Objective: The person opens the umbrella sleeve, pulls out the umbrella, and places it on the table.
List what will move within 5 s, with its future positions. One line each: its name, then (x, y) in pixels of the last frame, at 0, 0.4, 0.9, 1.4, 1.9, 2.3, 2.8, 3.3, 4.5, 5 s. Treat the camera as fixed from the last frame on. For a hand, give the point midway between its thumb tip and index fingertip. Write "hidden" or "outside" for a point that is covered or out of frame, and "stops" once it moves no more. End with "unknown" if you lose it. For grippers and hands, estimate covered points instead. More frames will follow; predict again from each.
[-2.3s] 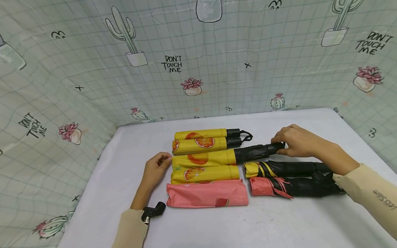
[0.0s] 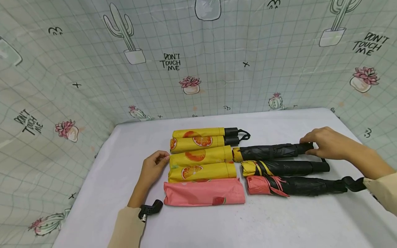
black and yellow folded umbrella: (273, 152) (274, 152) (277, 153) (265, 143) stops
black and yellow folded umbrella: (231, 141) (231, 141) (231, 141) (231, 141) (230, 142) (230, 142) (231, 142) (234, 141) (244, 140) (247, 140)
left hand: (171, 155) (171, 156) (171, 153) (174, 140) (174, 143) stops
right hand: (302, 149) (305, 149) (308, 152) (268, 139) (236, 138) (234, 141) (236, 142) (243, 141) (260, 139) (266, 139)

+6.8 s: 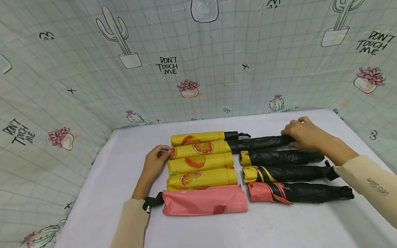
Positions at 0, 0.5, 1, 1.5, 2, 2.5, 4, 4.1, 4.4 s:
black and yellow folded umbrella: (259, 143) (271, 143) (275, 142) (259, 139) stops
black and yellow folded umbrella: (231, 136) (231, 136) (231, 136) (231, 136) (231, 136) (230, 137) (237, 135) stops
left hand: (174, 150) (173, 150) (173, 148) (170, 137) (174, 140) stops
right hand: (285, 141) (299, 140) (305, 142) (283, 126) (242, 131) (233, 136) (247, 134) stops

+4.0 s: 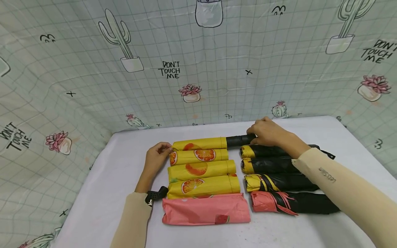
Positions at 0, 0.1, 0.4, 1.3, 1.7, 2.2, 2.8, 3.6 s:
black and yellow folded umbrella: (239, 141) (240, 140) (241, 140) (248, 139) (251, 139) (254, 139) (259, 139) hidden
right hand: (249, 140) (250, 140) (252, 140) (265, 138) (270, 136) (277, 136) (287, 137) unknown

